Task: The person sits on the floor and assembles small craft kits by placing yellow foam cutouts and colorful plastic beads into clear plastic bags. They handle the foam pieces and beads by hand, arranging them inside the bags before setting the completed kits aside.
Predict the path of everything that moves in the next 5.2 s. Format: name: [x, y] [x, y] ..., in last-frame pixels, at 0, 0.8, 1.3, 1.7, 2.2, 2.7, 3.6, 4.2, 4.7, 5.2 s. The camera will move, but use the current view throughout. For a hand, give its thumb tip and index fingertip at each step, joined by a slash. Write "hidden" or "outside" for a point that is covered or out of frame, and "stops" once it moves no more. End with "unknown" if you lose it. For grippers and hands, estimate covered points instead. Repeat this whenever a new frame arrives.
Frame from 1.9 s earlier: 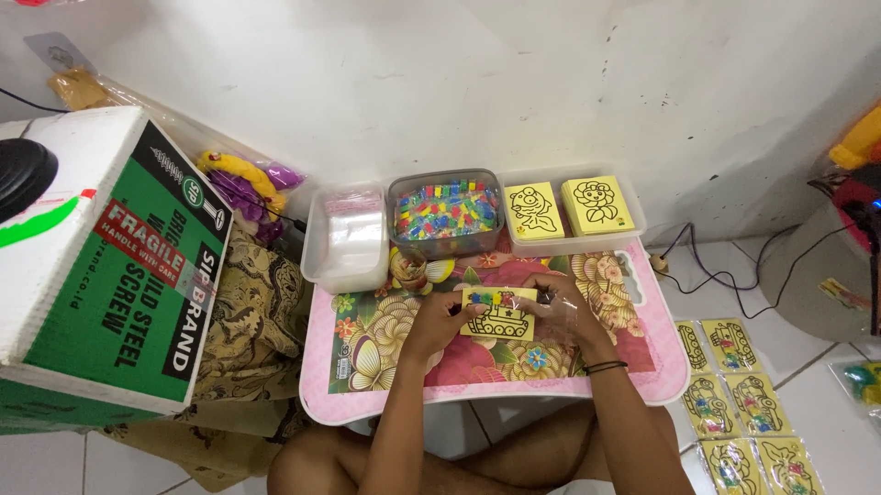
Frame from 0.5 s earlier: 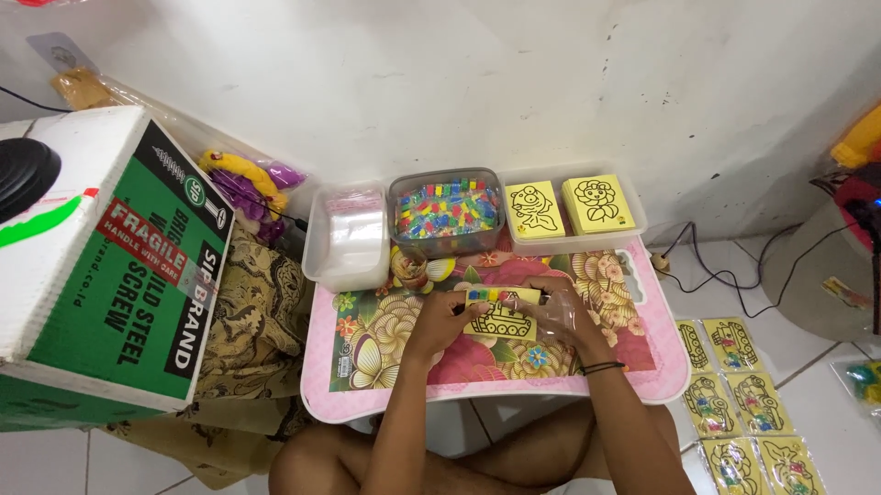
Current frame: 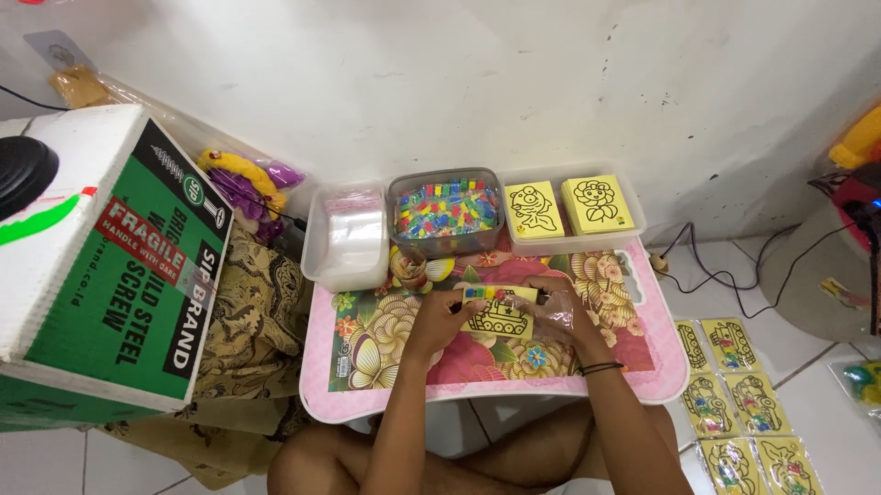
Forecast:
clear bag with yellow tank card and colorful beads: [501, 312] [488, 293] [489, 294] [488, 295] [486, 295] [488, 298] [481, 303] [488, 297] stops
small wooden stick: hidden hidden hidden hidden hidden hidden [417, 242] [605, 267] [593, 280] [593, 282]
left hand: [484, 300]/[463, 326] [468, 286]/[449, 314] [472, 285]/[449, 316] [469, 282]/[451, 317] [468, 286]/[463, 317] [463, 291]/[443, 319] [466, 294]/[463, 317] [470, 292]/[474, 302] [464, 292]/[468, 284] [464, 292]/[469, 286]
right hand: [510, 301]/[518, 303] [553, 265]/[550, 276] [553, 262]/[547, 275] [573, 260]/[559, 269] [508, 266]/[502, 254] [423, 268]/[435, 266] [422, 248]/[420, 244] [586, 262]/[591, 260] [582, 279]/[583, 275] [582, 279]/[586, 276]

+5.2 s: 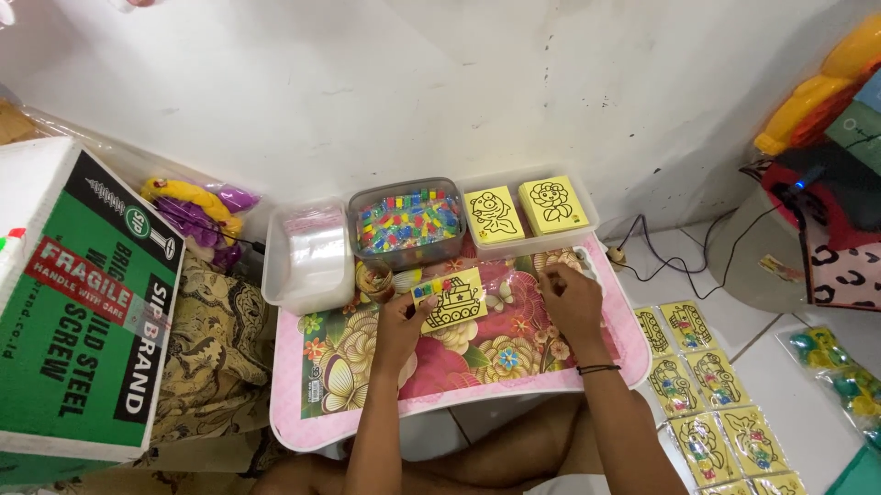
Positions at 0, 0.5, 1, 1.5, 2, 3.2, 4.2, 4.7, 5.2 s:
small wooden stick: [551, 279] [549, 279] [550, 279] [550, 278] [545, 275] [555, 279] [529, 277] [527, 280] [512, 283]
left hand: [429, 298]/[434, 292] [430, 296]/[438, 294] [433, 295]/[441, 297] [431, 296]/[439, 295] [432, 295]/[441, 306] [434, 290]/[436, 314] [423, 293]/[432, 292] stops
right hand: [540, 277]/[544, 274] [542, 277]/[542, 274] [541, 279]/[542, 273] [543, 279]/[544, 275] [536, 285]/[536, 264] [544, 268]/[552, 279] [528, 281]/[532, 280] [528, 285]/[517, 278] [503, 287]/[507, 278]

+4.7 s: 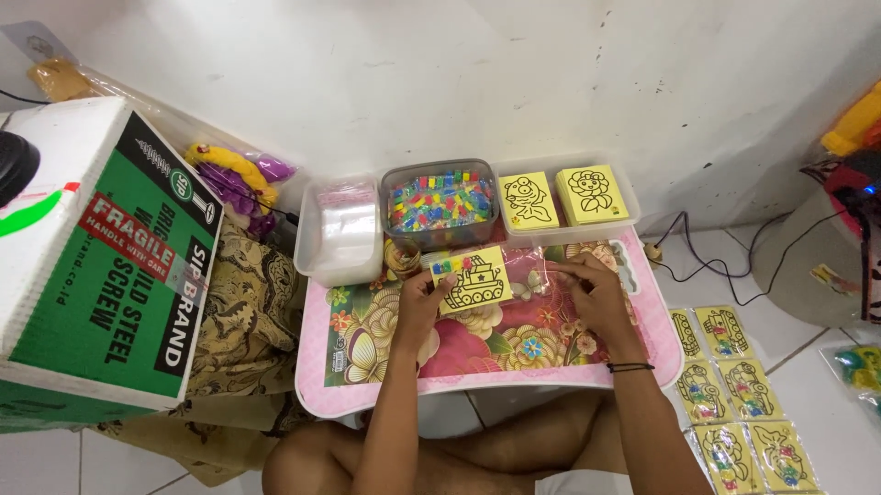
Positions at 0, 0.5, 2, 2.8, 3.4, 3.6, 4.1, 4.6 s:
small wooden stick: [559, 271] [544, 273] [517, 279] [502, 284] [492, 288] [496, 286] hidden hidden
left hand: [450, 275]/[459, 276] [453, 278]/[461, 278] [467, 293]/[467, 279] stops
right hand: [559, 276]/[549, 268] [534, 277]/[539, 267] [511, 291]/[513, 281] [510, 289]/[503, 283] [504, 300]/[489, 296] [504, 296]/[490, 288] [504, 287]/[499, 292] [504, 288]/[487, 287]

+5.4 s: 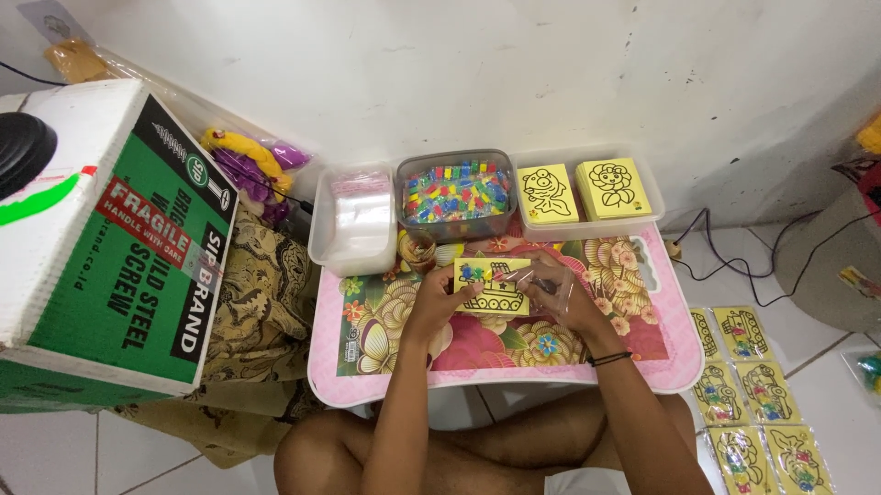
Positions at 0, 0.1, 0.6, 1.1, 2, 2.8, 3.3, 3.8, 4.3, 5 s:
clear bag with yellow tank card and colorful beads: [494, 286] [494, 285] [496, 285] [495, 285] [490, 277] [491, 256] [542, 269] [515, 290] stops
left hand: [480, 289]/[480, 278] [481, 288]/[481, 278] [480, 287]/[482, 278] [480, 288]/[481, 278] [476, 283]/[477, 271] [479, 268]/[474, 270] [514, 274]/[498, 258] [493, 275]/[483, 235] [495, 279]/[494, 254] [482, 265]/[489, 257]
right hand: [517, 288]/[508, 283] [519, 287]/[509, 281] [517, 282]/[509, 274] [514, 287]/[504, 279] [563, 255]/[542, 267] [538, 285]/[540, 251] [554, 270]/[586, 220] [525, 288]/[529, 265] [530, 278]/[532, 239] [523, 279]/[532, 244]

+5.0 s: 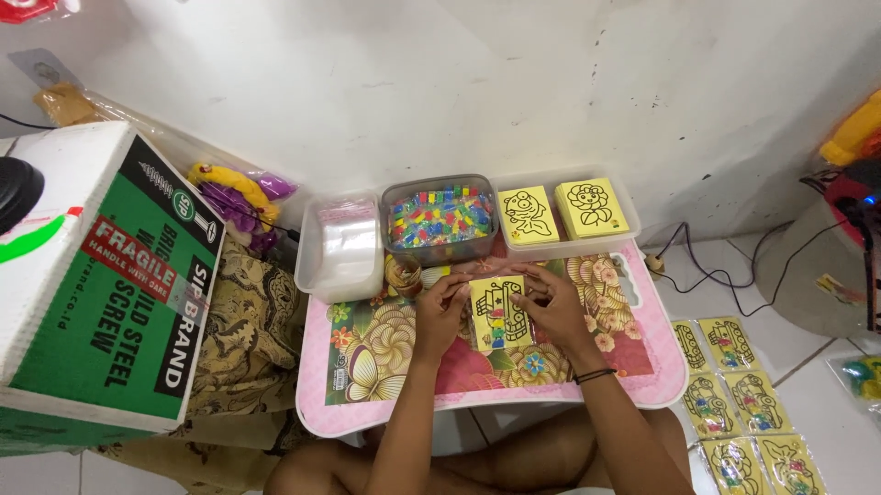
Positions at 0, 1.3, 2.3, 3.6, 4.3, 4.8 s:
right hand: [506, 299]/[513, 264] [524, 279]/[519, 290] [517, 286]/[522, 287] [485, 317]/[491, 285] [508, 293]/[510, 276] [507, 297]/[510, 280]

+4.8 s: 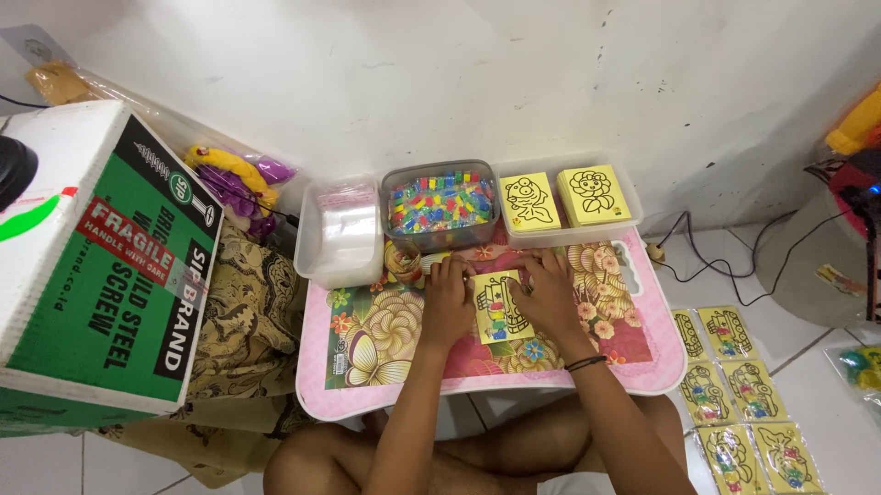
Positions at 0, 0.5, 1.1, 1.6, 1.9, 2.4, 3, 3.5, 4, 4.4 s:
clear bag with yellow tank card and colorful beads: [501, 305] [501, 307] [532, 288] [716, 350] [857, 440] [858, 492] [817, 469] [803, 468] [798, 462] [798, 462]
left hand: [470, 283]/[472, 277] [469, 281]/[465, 268] [462, 279]/[470, 276] [462, 286]/[469, 283] [466, 287]/[469, 283] [480, 289]/[486, 285] [463, 286]/[465, 283] [450, 284]/[452, 280] stops
right hand: [507, 286]/[511, 270] [512, 280]/[517, 267] [550, 259]/[557, 247] [754, 323]/[755, 315] outside outside [832, 445]/[842, 444] [817, 448]/[834, 444] [794, 462]/[815, 445] [780, 465]/[805, 440]

